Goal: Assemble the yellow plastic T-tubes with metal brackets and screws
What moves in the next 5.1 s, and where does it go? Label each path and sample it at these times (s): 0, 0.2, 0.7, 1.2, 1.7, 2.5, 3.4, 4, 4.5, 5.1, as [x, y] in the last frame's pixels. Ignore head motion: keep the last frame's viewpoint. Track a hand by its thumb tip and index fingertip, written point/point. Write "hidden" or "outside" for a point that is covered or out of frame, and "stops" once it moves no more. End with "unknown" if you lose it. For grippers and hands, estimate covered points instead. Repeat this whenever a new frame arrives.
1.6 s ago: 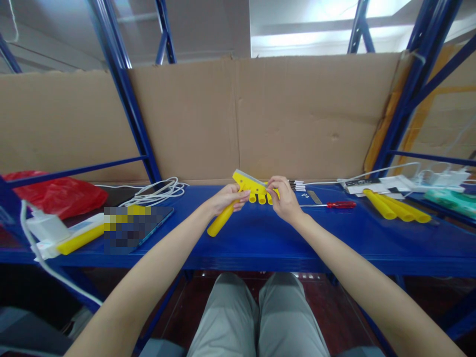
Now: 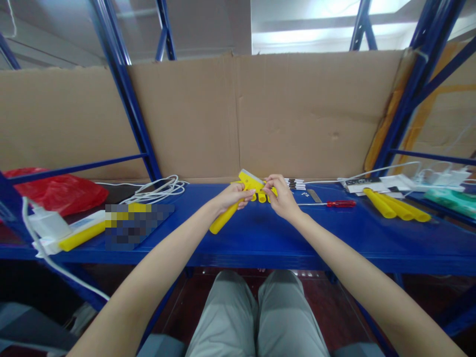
yellow plastic T-tube: [234, 203] [235, 204] [241, 209] [241, 208] [236, 207] [233, 209] [235, 213] stops
red-handled screwdriver: [329, 204] [329, 204] [329, 204] [329, 204] [329, 204] [326, 206] [287, 185] stops
left hand: [259, 192]/[250, 196] [261, 192]/[251, 196] [259, 192]/[258, 191] [255, 192]/[256, 189] [245, 187]/[243, 186] [238, 189]/[237, 188] [245, 195]/[245, 194] stops
right hand: [265, 187]/[265, 190] [265, 188]/[265, 191] [265, 189]/[260, 191] [269, 196]/[258, 186] [310, 180]/[310, 177] [327, 206]/[329, 207] [292, 185]/[290, 185] stops

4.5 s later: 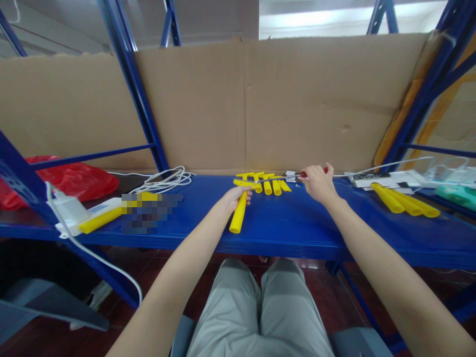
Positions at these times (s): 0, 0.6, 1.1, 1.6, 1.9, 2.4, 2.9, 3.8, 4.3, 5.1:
red-handled screwdriver: [297, 175] [297, 175] [294, 176] [291, 185] [291, 187] stops
left hand: [251, 188]/[251, 187] [250, 189]/[251, 187] [250, 189]/[251, 188] [247, 191]/[248, 193] [246, 193]/[248, 194] stops
right hand: [301, 176]/[300, 176] [300, 177]/[300, 176] [299, 176]/[296, 177] [293, 184]/[295, 182] [293, 187]/[294, 183] [291, 189]/[293, 187] [293, 188]/[293, 187] [291, 192]/[292, 188] [293, 189]/[294, 188] [290, 192]/[293, 186]

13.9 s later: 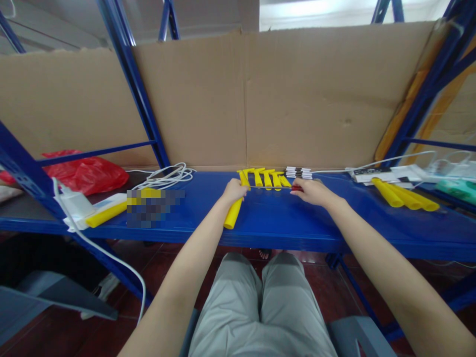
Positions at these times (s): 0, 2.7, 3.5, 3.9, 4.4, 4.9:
red-handled screwdriver: [290, 187] [311, 190] stops
left hand: [246, 190]/[246, 193] [256, 195]/[255, 181] [256, 194]/[257, 185] stops
right hand: [292, 190]/[293, 189] [314, 186]/[313, 184] [305, 180]/[296, 180] [305, 181]/[298, 183] [302, 183]/[298, 184] unknown

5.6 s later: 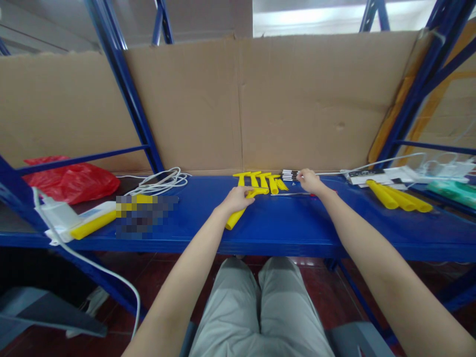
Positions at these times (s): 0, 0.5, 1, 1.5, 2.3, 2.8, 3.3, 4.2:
yellow plastic T-tube: [242, 208] [242, 209] [244, 211] [244, 211] [244, 211] [244, 211] [244, 212] [248, 195]
left hand: [253, 199]/[254, 190] [256, 201]/[256, 191] [258, 204]/[262, 194] [258, 205]/[264, 194] [259, 204]/[263, 194] [259, 202]/[270, 194] [261, 205]/[268, 192] [262, 182]/[261, 164]
right hand: [300, 178]/[295, 179] [287, 176]/[282, 179] [269, 188]/[268, 192] [274, 193]/[268, 196] [275, 192]/[265, 194] [273, 190]/[274, 197] [273, 188]/[274, 196] [274, 182]/[277, 188]

